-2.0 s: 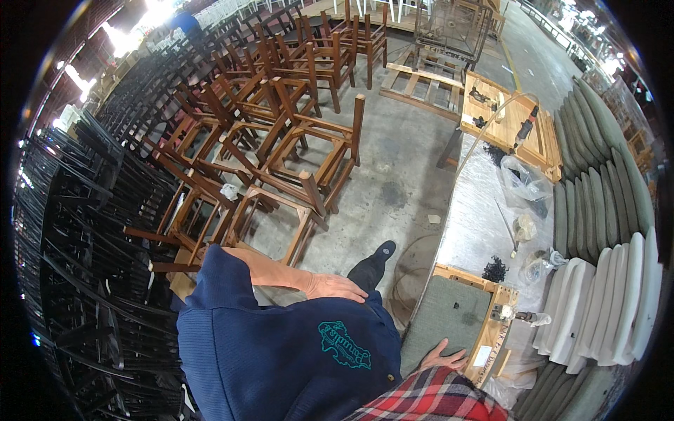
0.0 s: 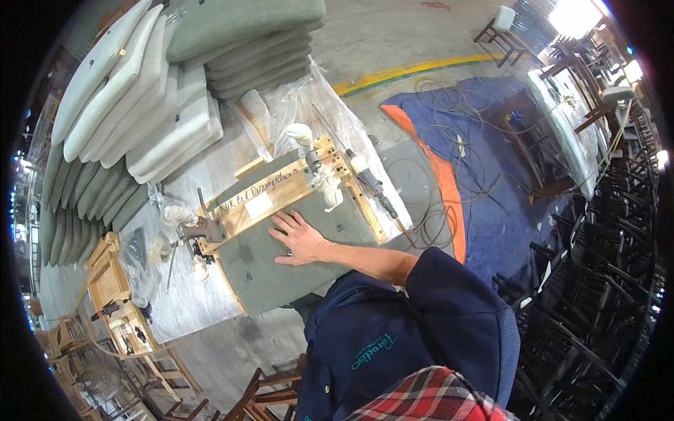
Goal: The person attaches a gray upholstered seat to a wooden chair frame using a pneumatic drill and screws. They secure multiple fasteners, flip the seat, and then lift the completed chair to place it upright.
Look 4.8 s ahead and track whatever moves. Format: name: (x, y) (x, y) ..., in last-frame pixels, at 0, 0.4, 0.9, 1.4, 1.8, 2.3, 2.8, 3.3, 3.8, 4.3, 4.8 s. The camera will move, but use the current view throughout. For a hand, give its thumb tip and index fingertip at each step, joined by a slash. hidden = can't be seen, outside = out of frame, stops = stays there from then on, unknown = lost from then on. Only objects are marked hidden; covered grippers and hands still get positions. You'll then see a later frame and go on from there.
left hand: (305, 339)/(290, 331) (311, 338)/(295, 331) (342, 351)/(324, 345) (339, 347)/(324, 341) (339, 348)/(322, 342) (353, 354)/(332, 351) (349, 363)/(324, 366) (334, 396)/(302, 404) (314, 405)/(310, 413) (278, 376)/(295, 382) (308, 353)/(321, 360)

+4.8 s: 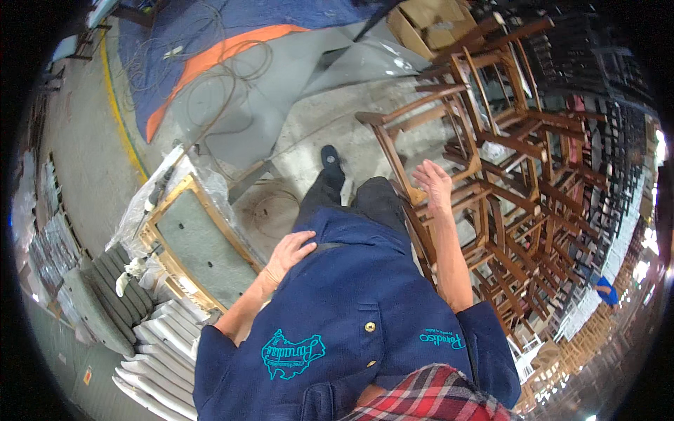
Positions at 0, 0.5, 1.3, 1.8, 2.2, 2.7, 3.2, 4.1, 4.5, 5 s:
brown wooden chair frame: (427, 145) (427, 145) (429, 142) (431, 130) (430, 116) (412, 94) (344, 74) (347, 27) (361, 121) (442, 154)
left hand: (308, 256)/(314, 245) (312, 263)/(309, 245) (331, 284)/(328, 268) (334, 271)/(331, 252) (323, 265)/(315, 240) (271, 158)/(263, 158) (215, 150)/(239, 122) unknown
right hand: (426, 163)/(424, 161) (410, 128)/(414, 132) (421, 109)/(419, 111) (430, 115)/(428, 116) (437, 111)/(435, 111) (432, 79)/(431, 81) (454, 5)/(439, 11) unknown

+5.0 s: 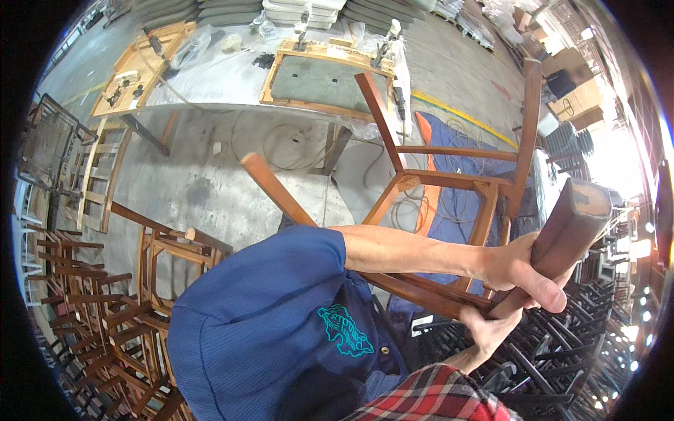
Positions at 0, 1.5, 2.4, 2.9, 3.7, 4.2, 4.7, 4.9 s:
brown wooden chair frame: (442, 229) (396, 238) (319, 208) (294, 144) (351, 98) (350, 108) (331, 122) (330, 119)
left hand: (553, 311)/(543, 293) (245, 188)/(275, 234) (227, 346)/(270, 349) (211, 313)/(254, 316) (324, 277)/(378, 246) (353, 224)/(406, 204) (411, 192)/(424, 189) (446, 206)/(436, 194)
right hand: (465, 307)/(504, 276) (493, 288)/(499, 292) (425, 156)/(439, 155) (388, 93)/(400, 91) (376, 22)/(383, 22) (394, 30)/(414, 22) (391, 181)/(388, 175) (392, 197)/(393, 187)

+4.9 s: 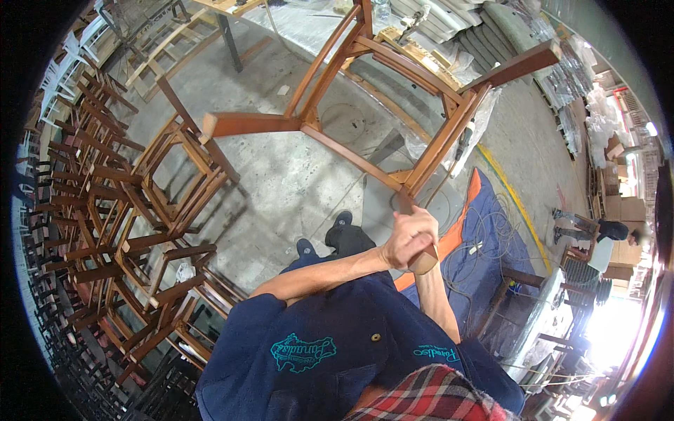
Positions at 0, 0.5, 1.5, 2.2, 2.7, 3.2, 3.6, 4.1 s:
brown wooden chair frame: (386, 113) (378, 110) (386, 113) (373, 124) (381, 133) (387, 111) (389, 111) (385, 116)
left hand: (439, 258)/(439, 241) (317, 82)/(295, 90) (359, 61)/(349, 66) (341, 76)/(333, 72) (336, 87)/(328, 84) (332, 89)/(322, 84) (337, 90)/(325, 99) (333, 103)/(323, 110)
right hand: (401, 222)/(408, 213) (415, 211)/(401, 217) (366, 256)/(366, 259) (354, 250)/(353, 255) (345, 259)/(347, 261) (465, 189)/(445, 179) (450, 177)/(450, 172) (439, 178)/(442, 177)

